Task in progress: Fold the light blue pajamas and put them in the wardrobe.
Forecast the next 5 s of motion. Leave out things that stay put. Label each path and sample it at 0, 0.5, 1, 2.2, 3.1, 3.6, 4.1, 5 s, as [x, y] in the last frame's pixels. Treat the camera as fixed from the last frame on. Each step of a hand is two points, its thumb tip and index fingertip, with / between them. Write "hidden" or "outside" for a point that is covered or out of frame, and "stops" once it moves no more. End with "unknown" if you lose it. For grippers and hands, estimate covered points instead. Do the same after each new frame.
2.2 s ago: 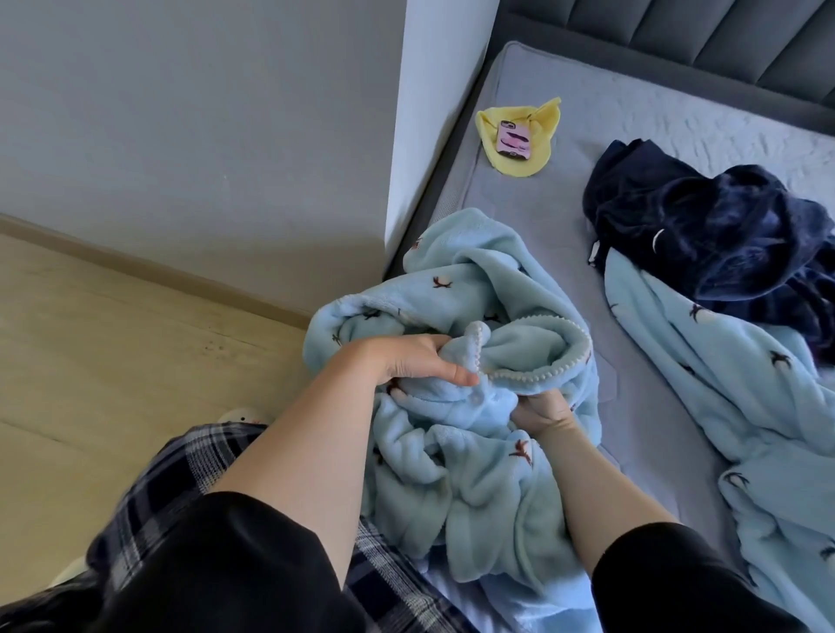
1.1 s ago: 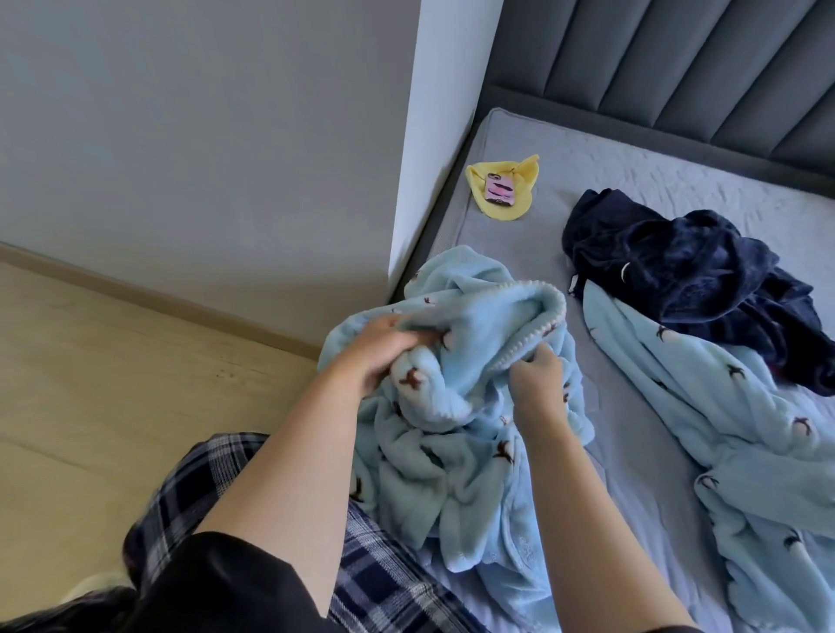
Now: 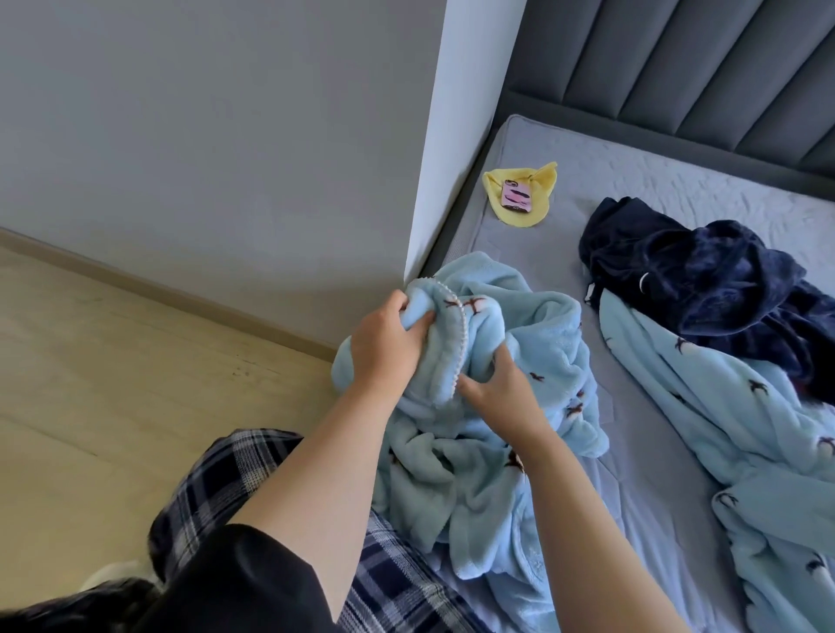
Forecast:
light blue fleece pajama top: [470, 424] [350, 314] outside outside outside outside outside [650, 325]
left hand: [426, 306]/[409, 321] [237, 37]/[210, 73] unknown
right hand: [445, 371]/[472, 364] [329, 68]/[341, 87] unknown

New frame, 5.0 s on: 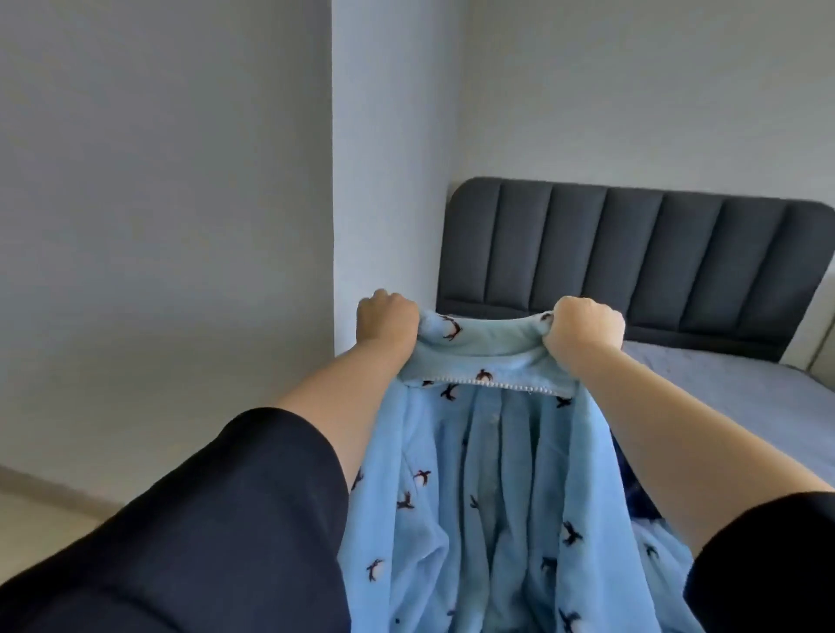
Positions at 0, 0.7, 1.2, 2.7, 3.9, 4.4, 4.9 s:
light blue fleece pajama top: [489, 509] [472, 562] [472, 603] [451, 583] [435, 604] [438, 610] [434, 619]
left hand: [391, 319]/[398, 319] [433, 443]/[431, 426] [370, 527]/[386, 500] [335, 584]/[321, 600] outside outside outside
right hand: [562, 322]/[562, 328] [483, 440]/[483, 417] [450, 562]/[467, 532] outside/[436, 610] outside outside outside

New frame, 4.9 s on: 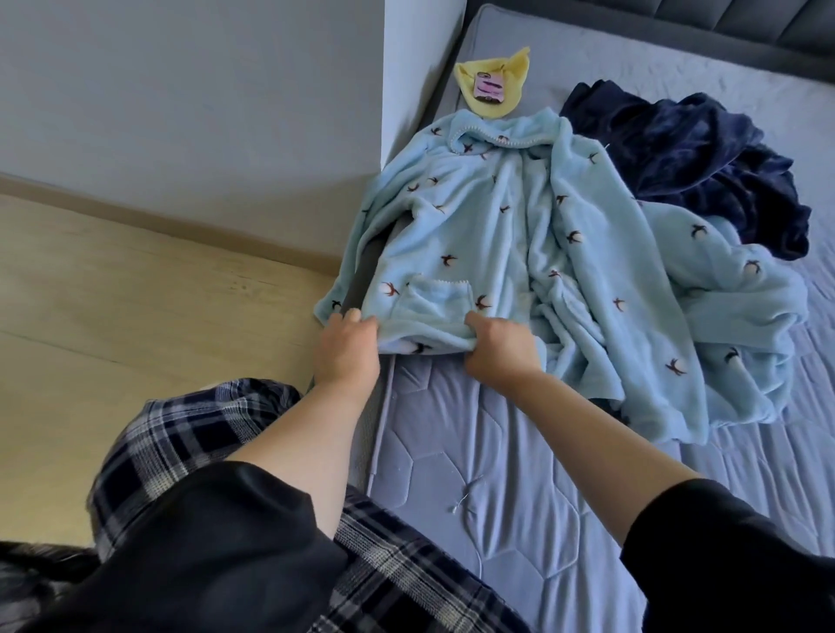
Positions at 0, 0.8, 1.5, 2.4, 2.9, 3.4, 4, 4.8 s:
light blue fleece pajama top: [509, 255] [505, 267] [504, 269] [511, 283] [504, 282] [502, 283] [486, 285] [483, 287]
left hand: [359, 339]/[365, 334] [434, 386]/[481, 348] [437, 374]/[454, 357] [522, 407]/[532, 368] [436, 302]/[462, 320] [436, 339]/[459, 340] [382, 341]/[389, 343] [515, 443]/[543, 390]
right hand: [479, 351]/[476, 338] [579, 371]/[571, 359] [560, 413]/[548, 355] [607, 373]/[623, 340] [496, 313]/[491, 319] [524, 310]/[516, 309] [467, 361]/[469, 361] [605, 363]/[629, 378]

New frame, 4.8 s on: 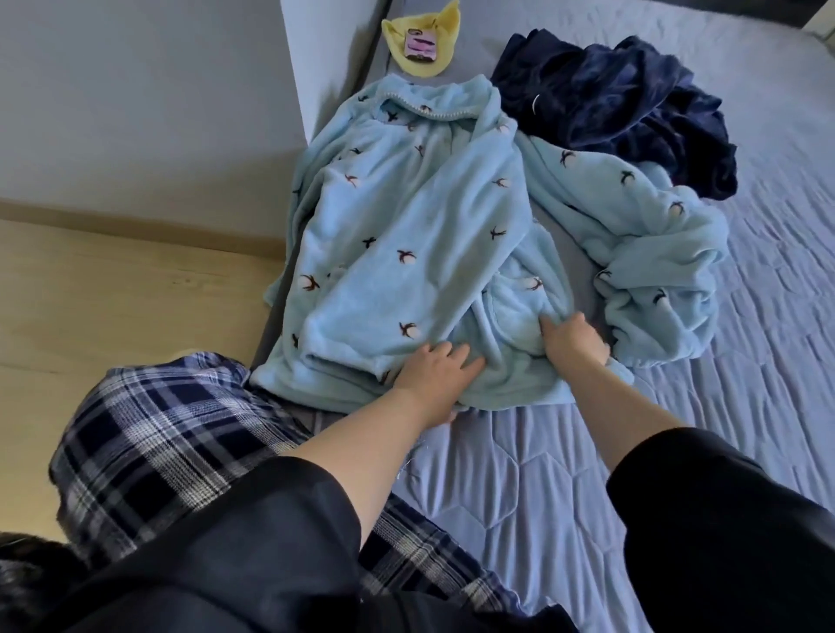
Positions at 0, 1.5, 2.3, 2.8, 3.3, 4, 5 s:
left hand: [458, 405]/[482, 351] [356, 320]/[326, 293] [323, 325]/[320, 306] [311, 269]/[294, 250] [295, 228]/[301, 242] [270, 200]/[265, 190] [369, 258]/[388, 233]
right hand: [544, 318]/[570, 330] [420, 334]/[423, 304] [383, 305]/[394, 279] [367, 211]/[389, 189] [365, 225]/[389, 204] [365, 221]/[388, 201] [486, 198]/[468, 203]

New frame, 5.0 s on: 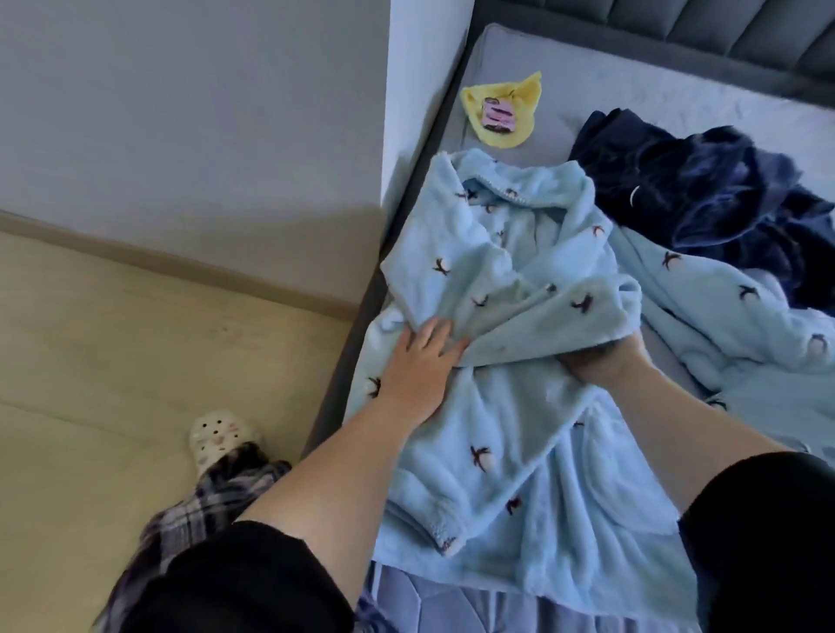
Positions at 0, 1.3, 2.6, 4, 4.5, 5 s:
left hand: [444, 358]/[466, 329] [459, 387]/[451, 375] [418, 330]/[431, 332] [420, 312]/[429, 318] [437, 355]/[434, 345] [384, 397]/[361, 371]
right hand: [585, 304]/[560, 303] [641, 398]/[649, 399] [481, 327]/[505, 301] [504, 310]/[502, 278] [511, 376]/[517, 340] [501, 393]/[514, 354]

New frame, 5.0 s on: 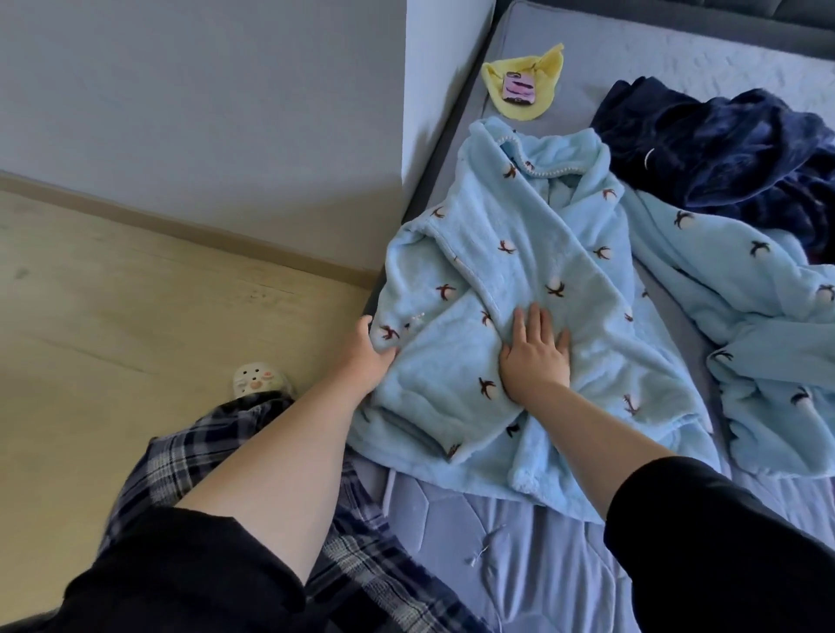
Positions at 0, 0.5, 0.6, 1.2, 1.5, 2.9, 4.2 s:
light blue fleece pajama top: [522, 313] [522, 318] [522, 317] [522, 317] [522, 317] [537, 307] [537, 321]
left hand: [400, 338]/[380, 317] [368, 339]/[367, 318] [408, 341]/[406, 308] [444, 371]/[449, 342] [453, 350]/[453, 333] [536, 236]/[511, 194] [442, 196]/[472, 210]
right hand: [509, 340]/[523, 306] [476, 355]/[489, 314] [479, 381]/[489, 337] [458, 406]/[482, 355] [494, 339]/[506, 311] [553, 152]/[549, 151] [553, 222]/[541, 207]

